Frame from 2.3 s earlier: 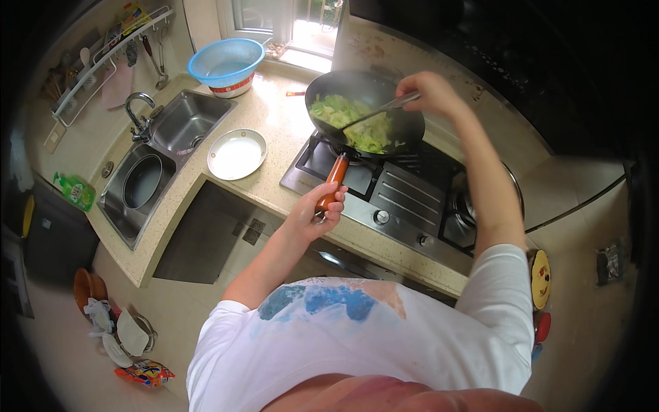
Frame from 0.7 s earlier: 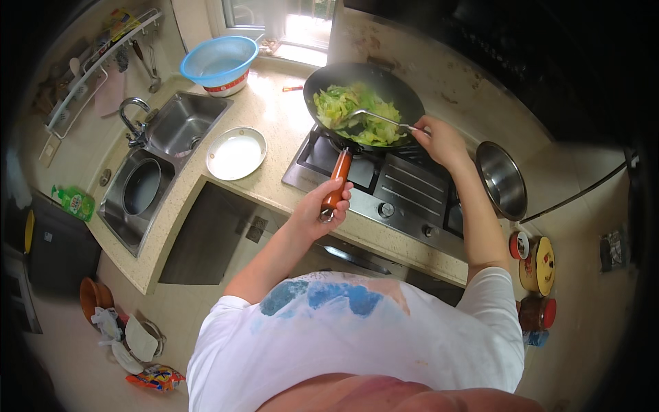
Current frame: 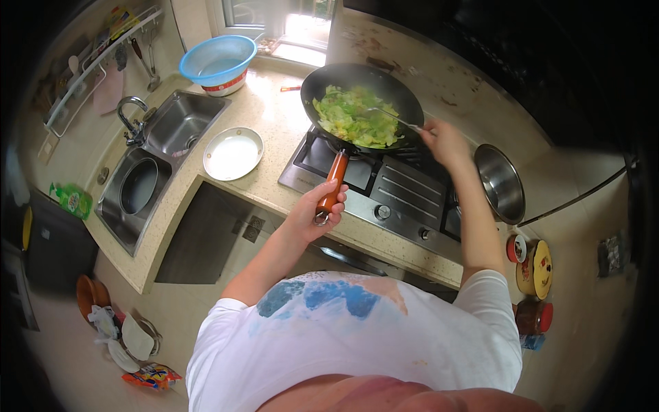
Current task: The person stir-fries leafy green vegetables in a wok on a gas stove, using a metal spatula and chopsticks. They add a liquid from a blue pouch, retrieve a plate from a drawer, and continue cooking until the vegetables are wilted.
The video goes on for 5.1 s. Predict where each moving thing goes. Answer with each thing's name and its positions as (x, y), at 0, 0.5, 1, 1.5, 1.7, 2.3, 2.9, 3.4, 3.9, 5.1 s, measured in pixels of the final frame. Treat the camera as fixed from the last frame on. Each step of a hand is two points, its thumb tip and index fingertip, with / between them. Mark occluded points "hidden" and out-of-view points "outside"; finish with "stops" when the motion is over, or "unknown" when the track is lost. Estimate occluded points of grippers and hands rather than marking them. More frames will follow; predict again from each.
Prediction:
metal spatula: (394, 118) (396, 131) (401, 138) (412, 146) stops
left hand: (333, 180)/(344, 188) (332, 181)/(344, 188) (324, 179)/(343, 192) (326, 180)/(349, 192) (335, 183)/(346, 190) (311, 198)/(328, 208) (279, 241)/(289, 245) (305, 273)/(316, 277) (297, 301)/(308, 302) (218, 307)/(228, 309)
right hand: (430, 128)/(434, 126) (432, 146)/(438, 145) (434, 158)/(438, 161) (429, 213)/(426, 210) (394, 251)/(392, 248) (352, 278)/(354, 274) (362, 291)/(361, 287) (388, 306)/(386, 302) (381, 303)/(377, 300) (328, 311)/(327, 307)

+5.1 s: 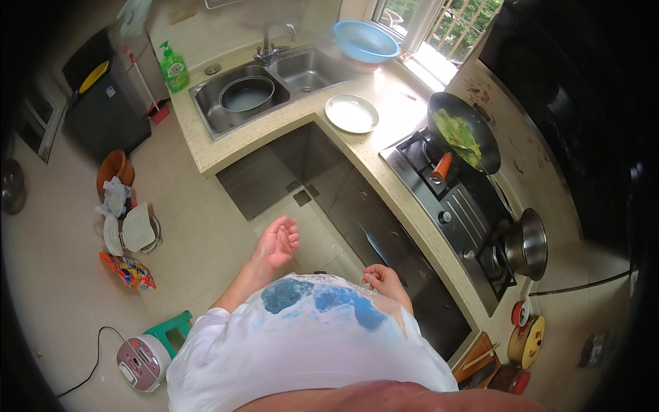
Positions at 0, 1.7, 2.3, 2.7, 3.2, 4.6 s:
metal spatula: (492, 183) (492, 183) (486, 173) (485, 166) (504, 161) (491, 140)
left hand: (283, 216)/(293, 221) (307, 207)/(313, 212) (381, 169)/(391, 177) (437, 164)/(445, 177) (441, 168)/(437, 173) (444, 168)/(440, 173)
right hand: (365, 276)/(365, 273) (409, 274)/(408, 272) (490, 203)/(499, 198) (501, 188)/(505, 182) (526, 160)/(529, 162) (506, 134)/(517, 138)

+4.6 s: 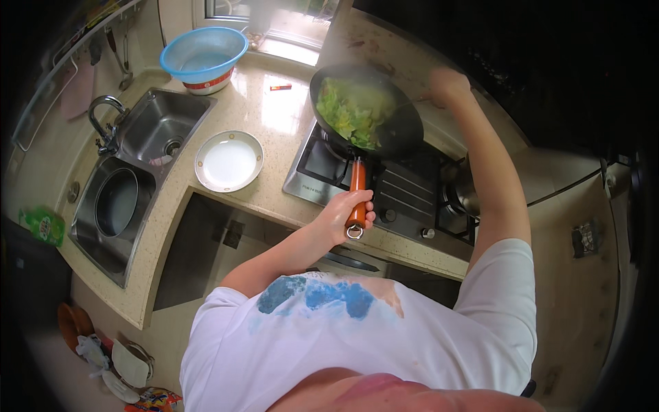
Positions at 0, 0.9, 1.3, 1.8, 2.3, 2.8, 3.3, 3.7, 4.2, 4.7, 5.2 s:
metal spatula: (406, 105) (402, 88) (390, 103) (396, 114) (391, 109) (432, 125) (414, 118) (395, 96) (383, 92) (414, 138) (385, 122)
right hand: (427, 96)/(441, 95) (439, 101)/(447, 97) (429, 112)/(437, 110) (437, 126)/(446, 121) (419, 120)/(431, 124) (475, 141)/(474, 130) (454, 120)/(454, 109) (429, 102)/(434, 98) (404, 101)/(406, 95) (445, 150)/(446, 148) (413, 140)/(415, 138)

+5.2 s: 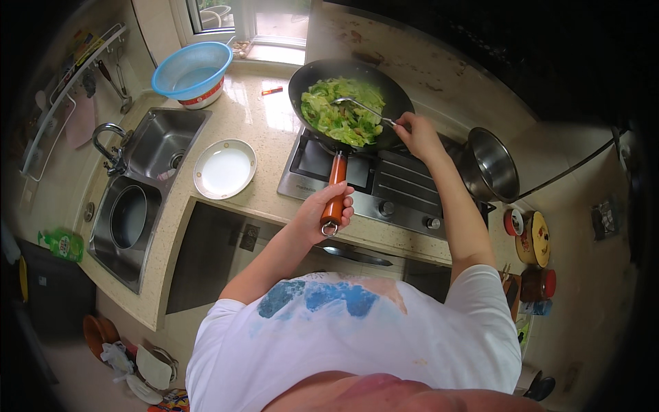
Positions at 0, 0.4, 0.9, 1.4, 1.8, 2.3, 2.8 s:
metal spatula: (370, 111) (374, 122) (396, 122) (405, 139) stops
left hand: (342, 182)/(351, 191) (342, 183)/(348, 190) (339, 182)/(350, 190) (291, 206)/(313, 215) (270, 232)/(279, 243) (272, 237)/(281, 248) (229, 271)/(241, 278)
right hand: (401, 126)/(404, 124) (408, 140)/(412, 138) (426, 141)/(430, 145) (440, 164)/(436, 164) (399, 243)/(396, 241) (369, 261)/(366, 257) (305, 260)/(310, 275)

